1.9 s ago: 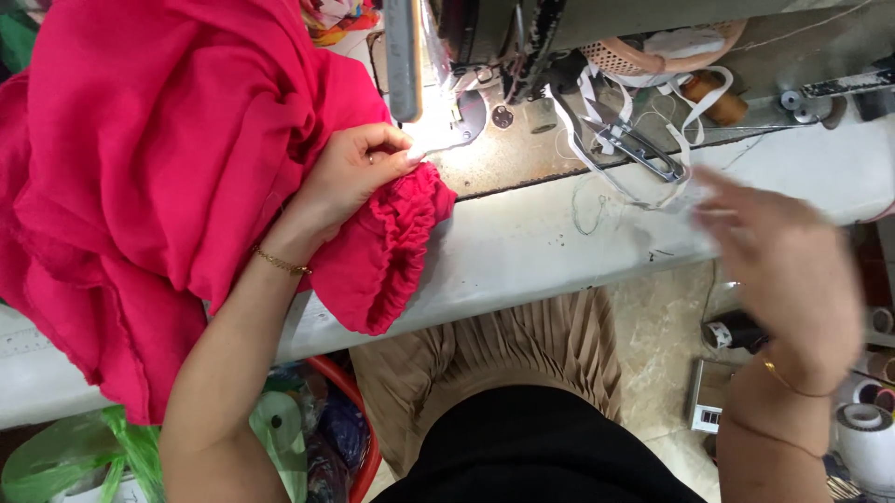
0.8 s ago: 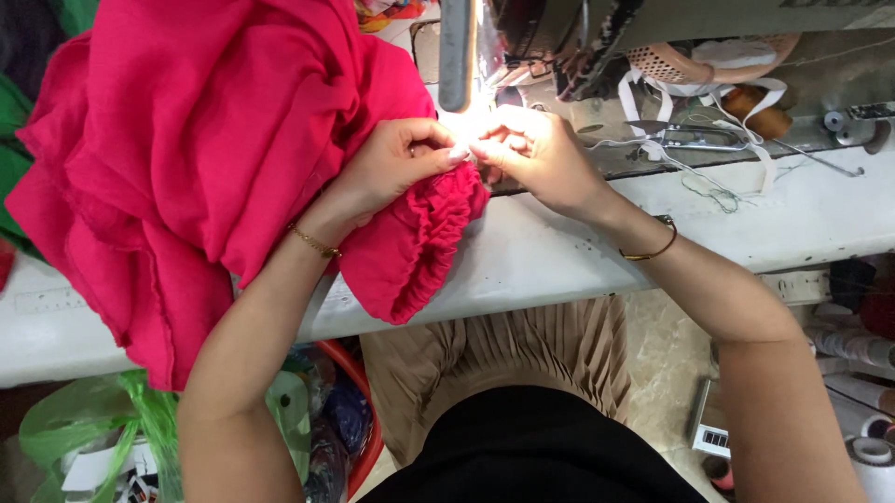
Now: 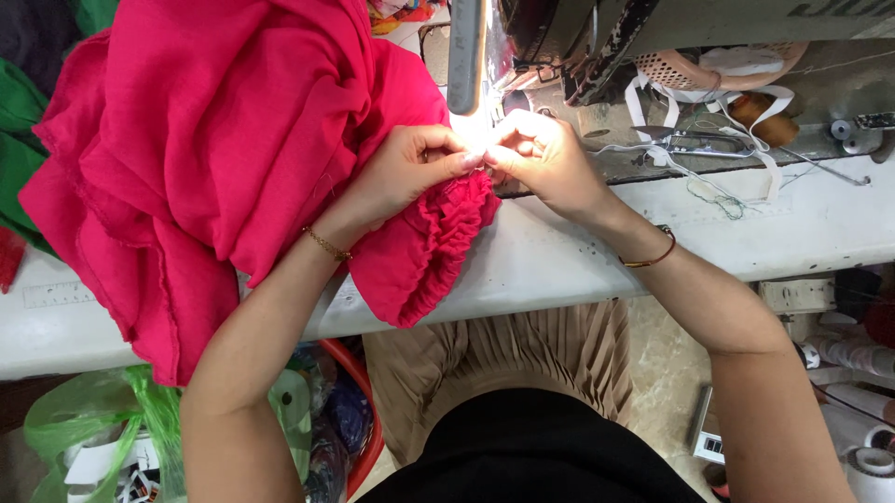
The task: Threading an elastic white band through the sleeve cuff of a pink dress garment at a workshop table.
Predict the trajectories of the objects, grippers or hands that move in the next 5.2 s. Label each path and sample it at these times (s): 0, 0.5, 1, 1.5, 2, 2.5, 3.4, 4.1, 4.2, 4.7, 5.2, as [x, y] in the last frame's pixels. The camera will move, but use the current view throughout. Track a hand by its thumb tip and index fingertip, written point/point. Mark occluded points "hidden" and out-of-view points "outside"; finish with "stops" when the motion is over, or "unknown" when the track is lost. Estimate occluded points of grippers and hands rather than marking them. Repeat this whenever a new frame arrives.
pink dress: [252, 151] [252, 151] [256, 146] [258, 143] [261, 143] [255, 138] [278, 147] [286, 150] [286, 150] [289, 152] [289, 142]
white elastic band: [484, 159] [492, 158] [483, 141] [488, 144] [487, 148] [487, 145] [511, 195] [523, 204] [521, 203] [526, 190] hidden
left hand: [472, 160]/[477, 165] [478, 164]/[478, 179] [476, 153]/[487, 160] [484, 161]/[482, 171] [484, 164]/[481, 172] [483, 161]/[485, 167] [503, 197]/[513, 184] [518, 197]/[537, 186] [518, 199]/[536, 180] [530, 198]/[519, 177] [432, 149]/[423, 158]
right hand: [491, 154]/[491, 153] [508, 144]/[507, 144] [501, 151]/[481, 136] [535, 122]/[544, 96] [535, 127]/[524, 111] [580, 104]/[593, 66] [557, 191]/[561, 162] [542, 198]/[538, 178] [538, 198]/[539, 181] [542, 191]/[551, 177] [629, 186]/[640, 152]

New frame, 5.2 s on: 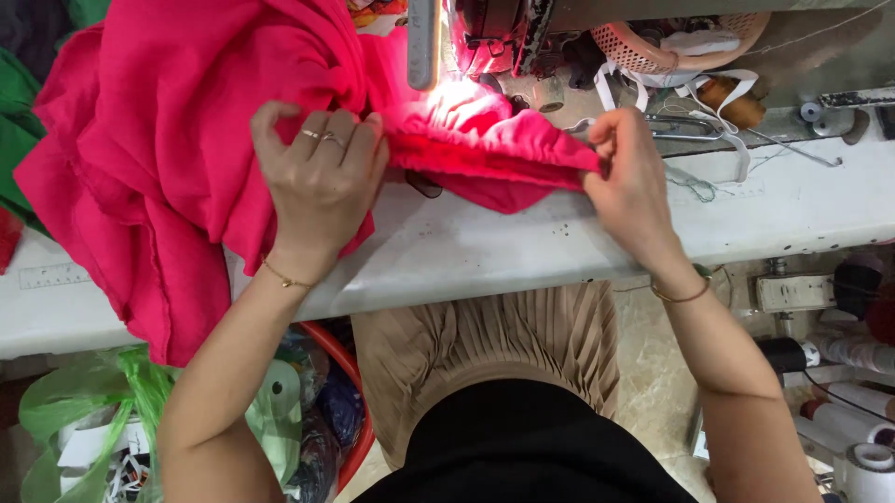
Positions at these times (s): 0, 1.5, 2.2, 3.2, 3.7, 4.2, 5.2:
pink dress: [245, 133] [260, 182] [271, 181] [256, 157] [244, 145] stops
white elastic band: hidden hidden hidden hidden [473, 145] [477, 137] [490, 138]
left hand: [384, 136]/[374, 144] [424, 259]/[419, 263] [435, 261]/[432, 258] [480, 160]/[470, 146] [462, 161]/[468, 139] [461, 142]/[484, 131] [482, 143]/[480, 146]
right hand: [587, 170]/[593, 135] [626, 195]/[607, 186] [628, 209]/[620, 187] [551, 226]/[546, 195] [491, 148]/[487, 137] [500, 140]/[493, 131] [502, 144]/[501, 143]

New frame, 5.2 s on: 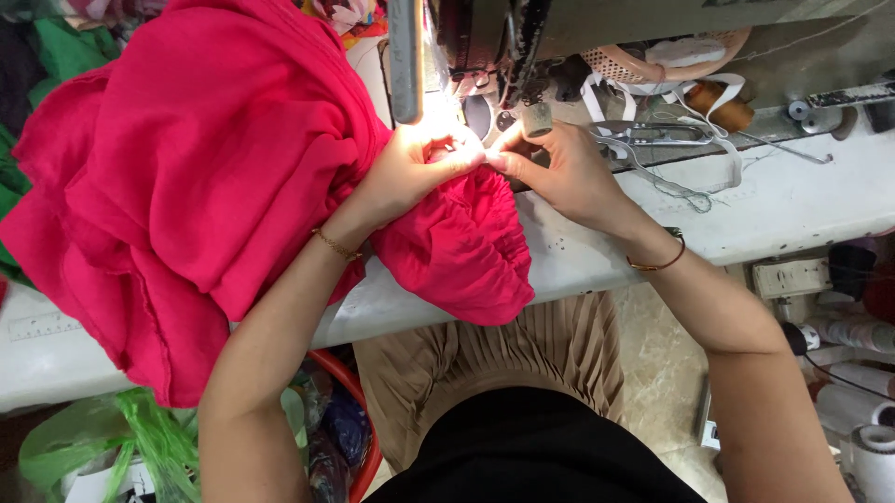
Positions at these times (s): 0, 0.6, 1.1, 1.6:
metal thread snips: [654, 133] [650, 131] [663, 137] [777, 116]
right hand: [495, 161]/[494, 159] [686, 121]/[687, 122] [655, 145]/[680, 135] [792, 130]/[799, 116]

